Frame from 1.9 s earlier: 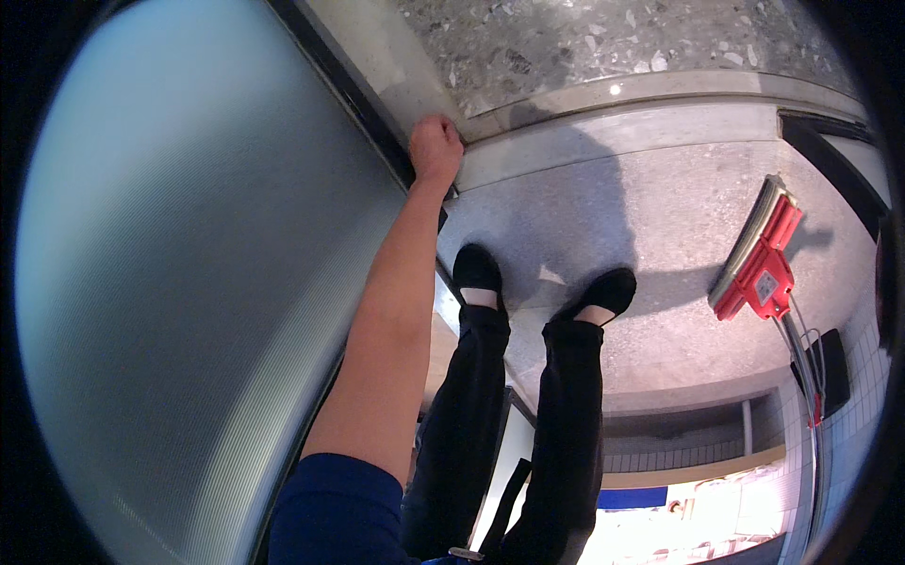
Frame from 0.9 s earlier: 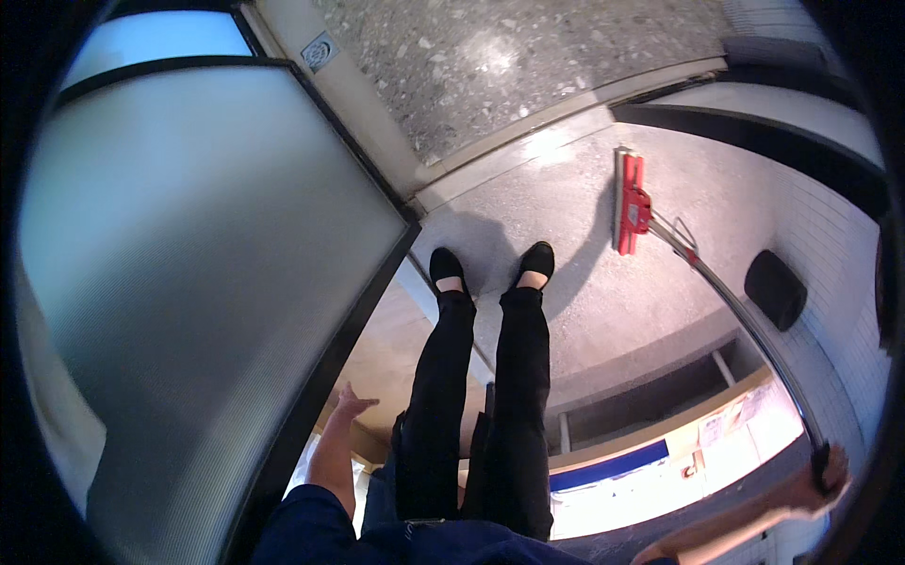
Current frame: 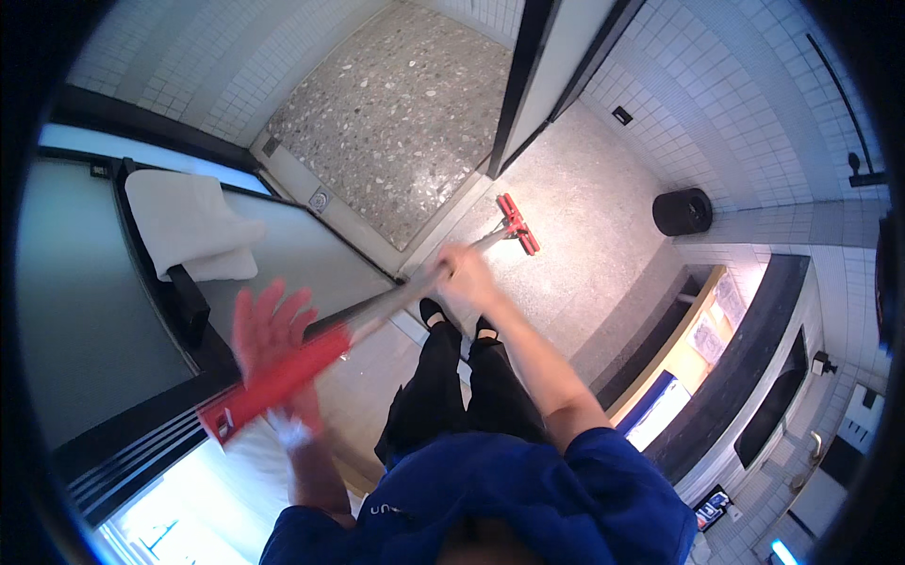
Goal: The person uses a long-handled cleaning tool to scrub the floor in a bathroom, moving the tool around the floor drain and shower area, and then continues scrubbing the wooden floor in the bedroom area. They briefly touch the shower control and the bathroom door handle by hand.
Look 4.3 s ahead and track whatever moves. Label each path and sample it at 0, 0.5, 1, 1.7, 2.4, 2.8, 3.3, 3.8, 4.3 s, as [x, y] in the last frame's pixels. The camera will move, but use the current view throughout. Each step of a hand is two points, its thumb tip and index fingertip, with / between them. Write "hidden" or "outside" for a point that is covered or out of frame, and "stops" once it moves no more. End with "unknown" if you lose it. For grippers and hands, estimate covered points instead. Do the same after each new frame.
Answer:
red sponge mop with long metal handle: [438, 273] [551, 227] [461, 286] [430, 298] [346, 406] [347, 479] [417, 456] [264, 481] [315, 475]
left hand: [313, 407]/[280, 320] [552, 345]/[533, 335] [395, 434]/[390, 423] [333, 412]/[342, 419] [242, 517]/[244, 505] outside [327, 525]/[323, 521] [185, 554]/[177, 545] [211, 510]/[206, 500]
right hand: [443, 268]/[442, 264] [558, 221]/[557, 213] [469, 303]/[469, 291] [444, 314]/[444, 304] [356, 399]/[354, 389] [343, 461]/[343, 459] [432, 431]/[432, 424] [258, 456]/[258, 453] [325, 446]/[328, 445]

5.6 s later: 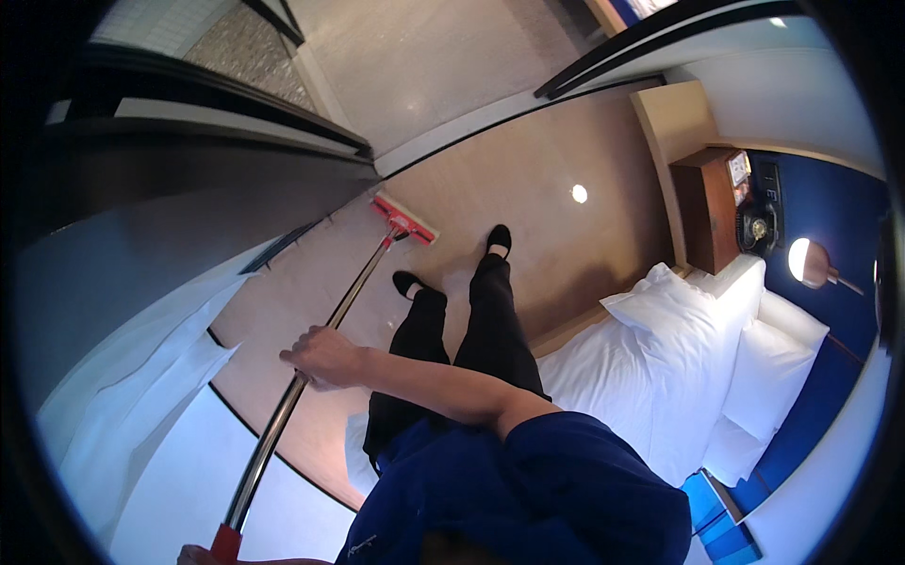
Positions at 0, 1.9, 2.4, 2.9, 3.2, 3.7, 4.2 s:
red sponge mop with long metal handle: [310, 367] [596, 209] [378, 371] [591, 252] [598, 274] [285, 409] [556, 332]
left hand: outside [523, 291]/[512, 292] [281, 459]/[270, 455] [508, 345]/[496, 346] [512, 349]/[502, 343] [217, 502]/[204, 498] [442, 425]/[432, 414]
right hand: [305, 369]/[299, 359] [581, 214]/[583, 213] [362, 386]/[366, 385] [573, 272]/[572, 271] [580, 291]/[581, 289] [276, 437]/[277, 434] [528, 340]/[528, 337]

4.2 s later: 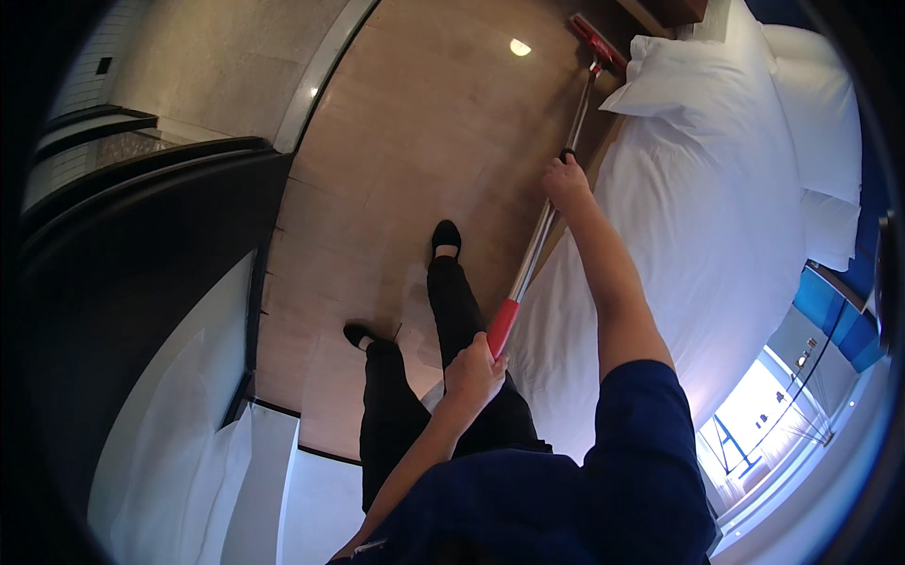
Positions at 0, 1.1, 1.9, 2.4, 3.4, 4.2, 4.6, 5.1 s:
red sponge mop with long metal handle: [566, 160] [381, 481] [281, 533] [279, 486] [407, 502] [304, 550] [305, 538] [320, 553]
left hand: [494, 365]/[475, 357] outside outside outside outside outside outside outside
right hand: [543, 196]/[541, 192] [415, 395]/[399, 390] [301, 481]/[283, 478] [295, 431]/[291, 428] [438, 445]/[429, 443] [314, 510]/[303, 509] [315, 495]/[310, 494] [328, 522]/[324, 523]

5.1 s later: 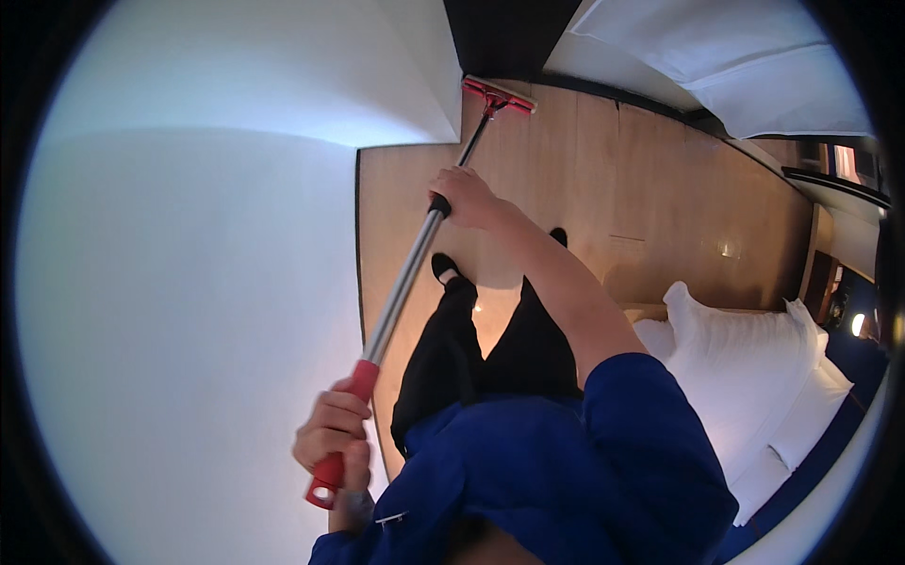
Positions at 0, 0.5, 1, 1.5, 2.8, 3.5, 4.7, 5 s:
red sponge mop with long metal handle: [440, 208] [511, 415] [482, 376] [477, 459] [359, 480] [355, 492] [348, 550] [359, 547]
left hand: [373, 447]/[360, 454] outside [386, 531]/[372, 531] outside outside outside outside outside
right hand: [443, 213]/[437, 206] [482, 388]/[480, 381] [481, 352]/[481, 342] [462, 428]/[461, 424] [368, 451]/[362, 447] [373, 470]/[369, 466] [360, 536]/[354, 535] [373, 528]/[367, 526]

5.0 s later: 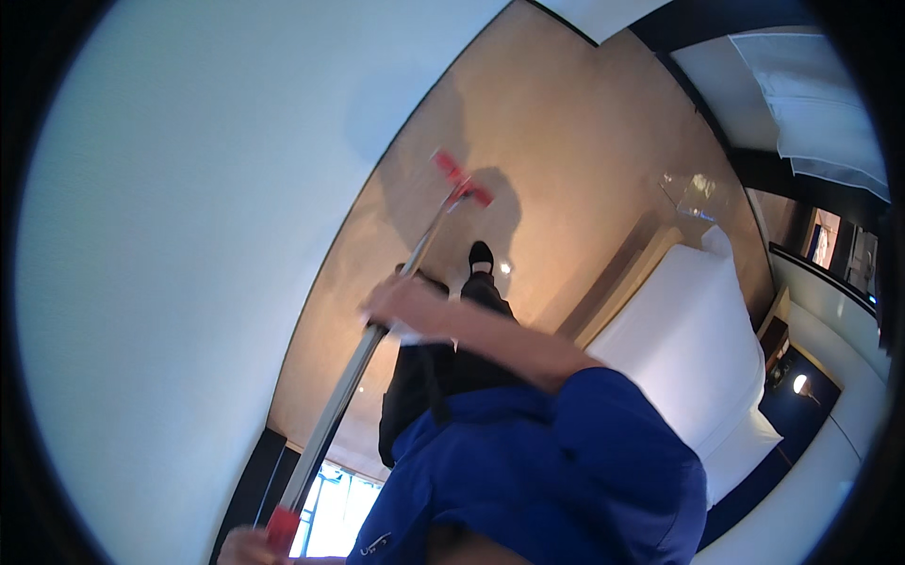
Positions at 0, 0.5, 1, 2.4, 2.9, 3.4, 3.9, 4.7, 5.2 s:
red sponge mop with long metal handle: [378, 326] [418, 305] [342, 453] [315, 488] [323, 423] [280, 523] [295, 420] [297, 550] [322, 520]
left hand: outside [340, 452]/[331, 452] outside outside [303, 503]/[298, 501] outside [295, 490]/[291, 492] outside [322, 562]/[319, 559]
right hand: [382, 323]/[373, 315] [422, 294]/[422, 287] [341, 443]/[338, 439] [323, 469]/[318, 465] [341, 398]/[334, 393] [292, 512]/[284, 509] [324, 384]/[316, 381] [307, 540]/[299, 536] [338, 491]/[333, 491]

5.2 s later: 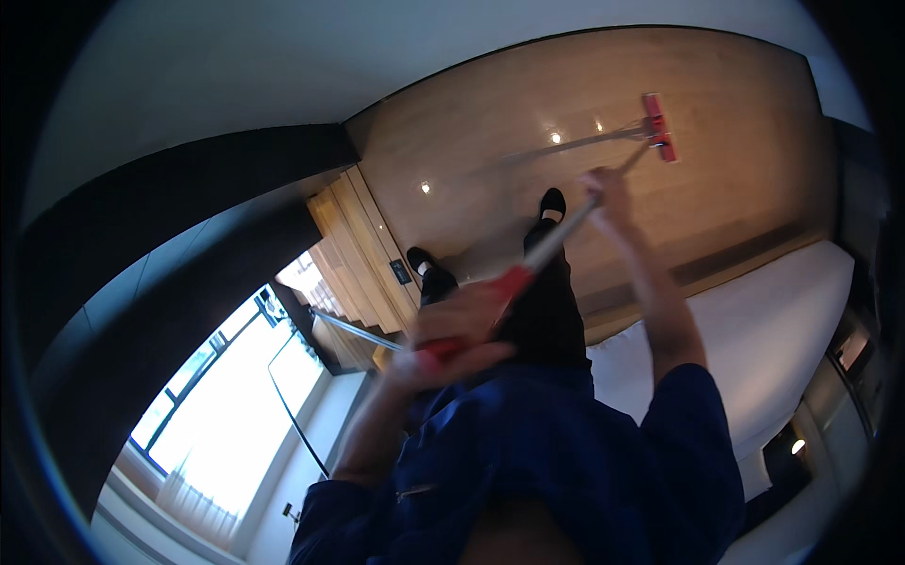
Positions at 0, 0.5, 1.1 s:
red sponge mop with long metal handle: [591, 206] [286, 369] [277, 320]
left hand: [488, 372]/[480, 355] [216, 532]/[212, 527] [237, 449]/[246, 452]
right hand: [587, 195]/[587, 186] [306, 355]/[295, 343] [311, 297]/[301, 292]

